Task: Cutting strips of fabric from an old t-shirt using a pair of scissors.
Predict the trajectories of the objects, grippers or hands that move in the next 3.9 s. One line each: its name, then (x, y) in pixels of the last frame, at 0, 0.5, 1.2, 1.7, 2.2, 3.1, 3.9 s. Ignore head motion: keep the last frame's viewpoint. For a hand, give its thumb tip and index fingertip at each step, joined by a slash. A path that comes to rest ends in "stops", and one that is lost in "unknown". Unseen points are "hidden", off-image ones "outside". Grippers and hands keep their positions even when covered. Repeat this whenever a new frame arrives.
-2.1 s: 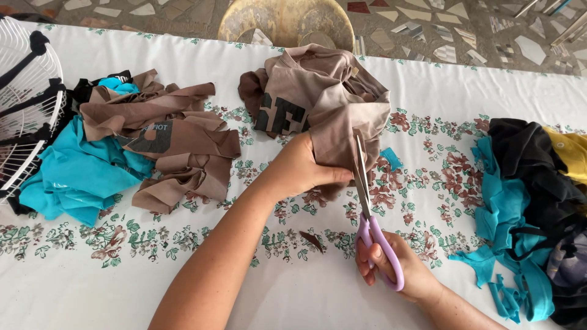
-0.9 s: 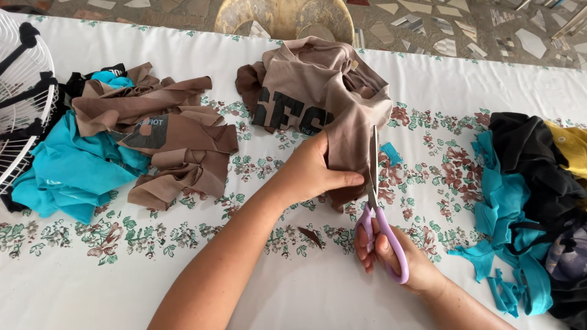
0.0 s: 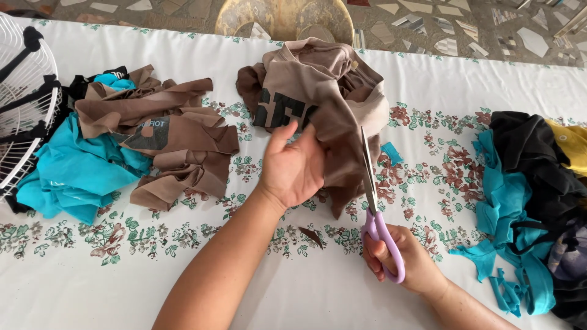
purple-handled scissors: (373, 209) (356, 220) (356, 213) (361, 201) (353, 214) (359, 213) (359, 209)
brown t-shirt with black lettering: (321, 108) (321, 123) (322, 124) (326, 125) (321, 128) stops
left hand: (293, 125)/(340, 114) (315, 142)/(318, 138) (301, 124)/(338, 116) (316, 141)/(350, 141) (260, 110)/(305, 108) (299, 121)/(332, 123) (312, 141)/(327, 131)
right hand: (372, 243)/(371, 255) (357, 259)/(366, 269) (360, 248)/(358, 260) (368, 231)/(359, 248) (357, 246)/(363, 263) (360, 246)/(363, 258) (365, 243)/(361, 262)

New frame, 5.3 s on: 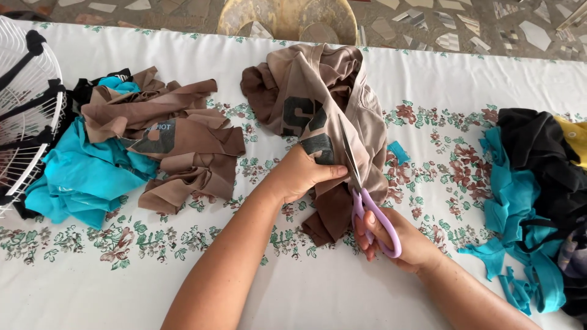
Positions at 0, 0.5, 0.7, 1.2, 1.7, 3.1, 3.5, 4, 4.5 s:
purple-handled scissors: (358, 186) (355, 196) (354, 199) (349, 199) (350, 197) (353, 192) stops
left hand: (341, 174)/(343, 155) (283, 117)/(295, 116) (248, 107)/(290, 106) (277, 112)/(306, 112) (303, 158)/(310, 147) (335, 167)/(332, 130) (327, 158)/(326, 112) (325, 146)/(328, 134) (335, 174)/(334, 148)
right hand: (368, 213)/(362, 234) (360, 227)/(365, 243) (357, 230)/(364, 246) (359, 234)/(356, 243) (364, 228)/(357, 244) (360, 223)/(362, 244) (359, 224)/(361, 243) (356, 223)/(362, 243) (370, 225)/(361, 239)

